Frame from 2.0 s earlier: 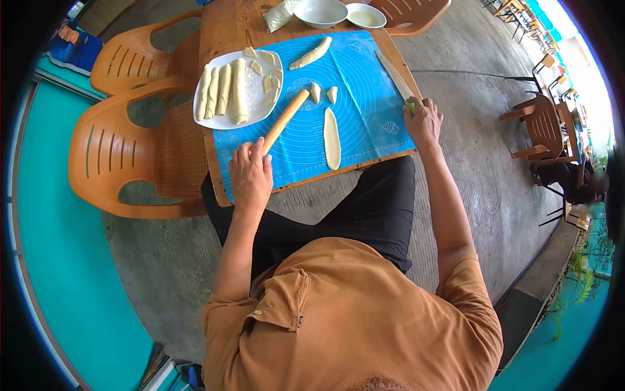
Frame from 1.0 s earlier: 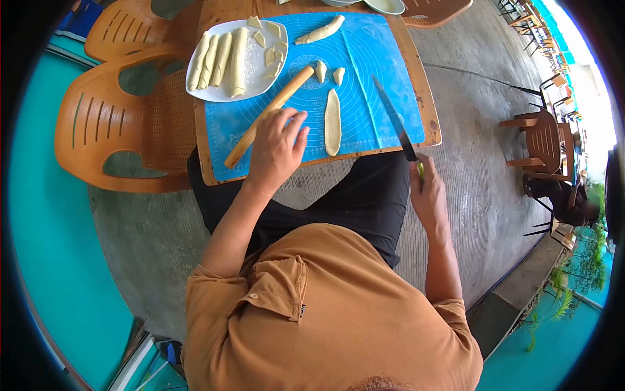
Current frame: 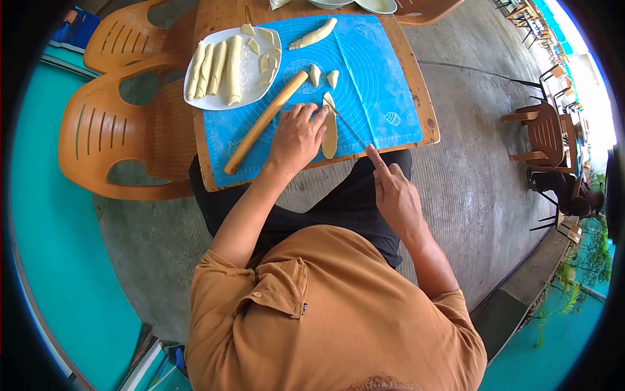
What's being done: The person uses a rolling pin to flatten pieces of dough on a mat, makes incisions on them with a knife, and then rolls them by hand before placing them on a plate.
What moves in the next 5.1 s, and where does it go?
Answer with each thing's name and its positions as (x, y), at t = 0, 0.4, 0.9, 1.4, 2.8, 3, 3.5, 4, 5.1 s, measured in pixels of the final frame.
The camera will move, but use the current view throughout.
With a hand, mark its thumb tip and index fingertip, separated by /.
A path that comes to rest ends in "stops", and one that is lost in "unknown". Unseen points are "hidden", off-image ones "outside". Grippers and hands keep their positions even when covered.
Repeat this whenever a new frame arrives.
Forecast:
left hand: (324, 125)/(326, 105) (323, 125)/(328, 99) (322, 122)/(330, 101) (314, 119)/(327, 101) (312, 125)/(322, 114) (313, 126)/(322, 114) (316, 123)/(321, 112) (314, 119)/(321, 106) (314, 117)/(322, 107)
right hand: (377, 172)/(371, 145) (378, 172)/(371, 143) (376, 172)/(370, 143) (375, 176)/(363, 141) (381, 170)/(378, 139) (378, 177)/(375, 146) (373, 180)/(368, 150) (372, 181)/(367, 151) (367, 186)/(362, 153)

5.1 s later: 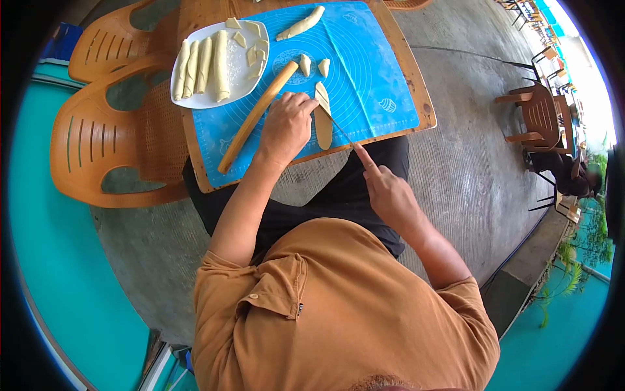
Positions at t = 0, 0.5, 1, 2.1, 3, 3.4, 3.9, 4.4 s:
kitchen knife with green handle: (346, 137) (349, 137) (350, 135) (348, 146) (347, 146) (346, 146) (347, 148) (351, 154)
left hand: (307, 108)/(315, 97) (306, 109)/(314, 99) (306, 109)/(315, 97) (304, 123)/(315, 109) (306, 119)/(315, 111) (305, 120)/(313, 112) (303, 121)/(314, 112) (302, 130)/(316, 114)
right hand: (366, 175)/(360, 142) (374, 174)/(363, 140) (375, 170)/(366, 139) (371, 182)/(365, 151) (370, 184)/(363, 151) (374, 186)/(363, 152) (371, 184)/(364, 154) (373, 190)/(368, 158)

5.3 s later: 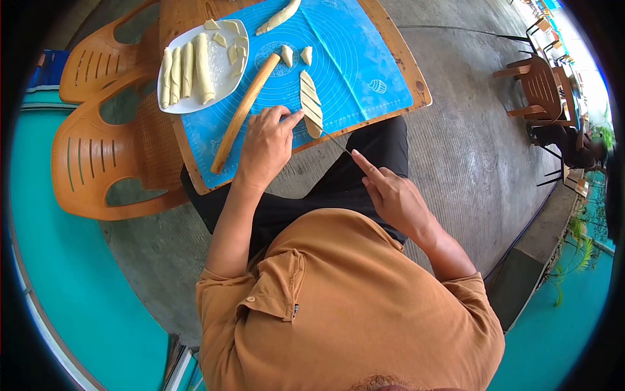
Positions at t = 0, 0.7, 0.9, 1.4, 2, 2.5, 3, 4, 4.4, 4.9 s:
right hand: (366, 181)/(357, 147) (366, 182)/(356, 148) (366, 184)/(355, 151) (362, 183)/(355, 150) (363, 186)/(355, 154) (371, 181)/(367, 144) (372, 187)/(364, 153) (372, 192)/(364, 161) stops

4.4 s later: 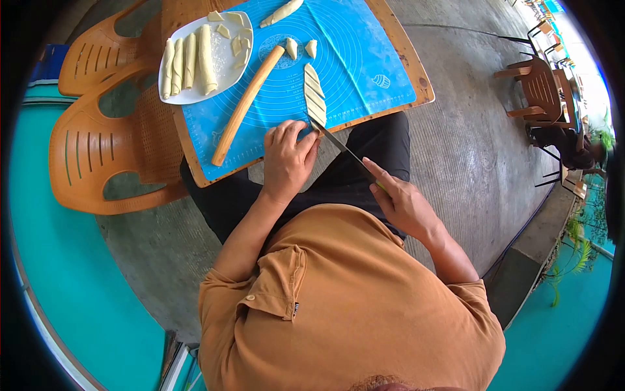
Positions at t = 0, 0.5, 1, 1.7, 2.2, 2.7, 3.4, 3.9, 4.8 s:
kitchen knife with green handle: (346, 151) (345, 151) (344, 156) (340, 157) (341, 154) (361, 123) (346, 104) stops
left hand: (315, 139)/(315, 130) (316, 140)/(314, 132) (315, 139)/(315, 131) (312, 137)/(309, 130) (307, 130)/(304, 125) (309, 131)/(309, 122) (305, 123)/(303, 115) (295, 96)/(294, 90) (299, 75)/(303, 68)
right hand: (373, 187)/(367, 155) (371, 188)/(365, 156) (367, 190)/(363, 159) (366, 191)/(359, 160) (365, 186)/(360, 155) (380, 155)/(379, 130) (366, 128)/(362, 101) stops

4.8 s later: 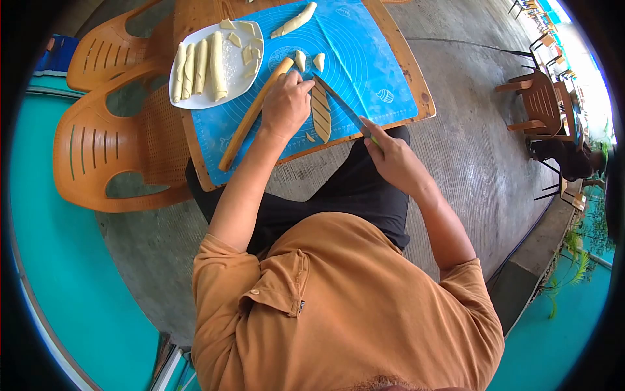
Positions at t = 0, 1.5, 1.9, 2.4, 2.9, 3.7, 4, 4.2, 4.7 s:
kitchen knife with green handle: (353, 115) (348, 109) (360, 106) (391, 76) (368, 66) stops
small dough scrap: (310, 138) (310, 138) (310, 138) (310, 138) hidden hidden (301, 125) (300, 122) hidden
left hand: (307, 87)/(311, 81) (308, 87)/(311, 81) (307, 87)/(311, 80) (299, 119)/(301, 109) (309, 141)/(307, 128) (304, 136)/(298, 134) (299, 127)/(294, 127) (299, 124)/(293, 123) (286, 115)/(290, 108)
right hand: (368, 142)/(364, 116) (368, 139)/(361, 111) (374, 137)/(370, 110) (390, 101)/(399, 81) (357, 82)/(361, 74) (322, 76)/(328, 72) (327, 73)/(333, 70) (323, 76)/(328, 71) (321, 84)/(327, 82)

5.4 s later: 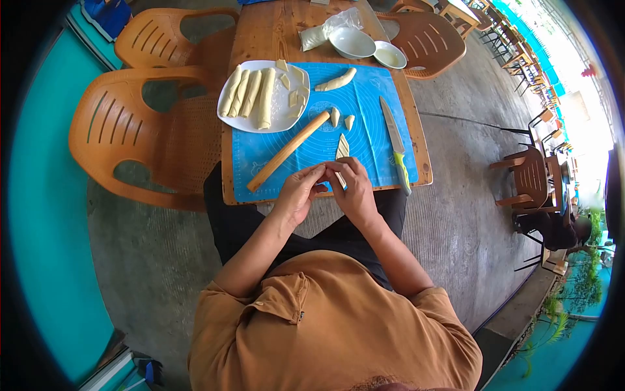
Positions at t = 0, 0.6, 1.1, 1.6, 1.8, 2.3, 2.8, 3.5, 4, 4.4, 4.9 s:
left hand: (320, 164)/(329, 163) (299, 172)/(310, 173) (285, 175)/(296, 178) (301, 182)/(306, 185) (305, 180)/(310, 183) (304, 181)/(309, 184) (304, 182)/(309, 184) (304, 183)/(309, 185) (304, 183)/(308, 185) (310, 174)/(314, 177) (314, 173)/(317, 175)
right hand: (331, 170)/(331, 163) (356, 163)/(354, 154) (374, 135)/(379, 137) (369, 133)/(370, 128) (355, 136)/(352, 129) (352, 136)/(340, 131) (352, 136)/(342, 130) (345, 136)/(343, 133) (345, 137)/(345, 134) (345, 139)/(342, 135) (357, 140)/(353, 135)

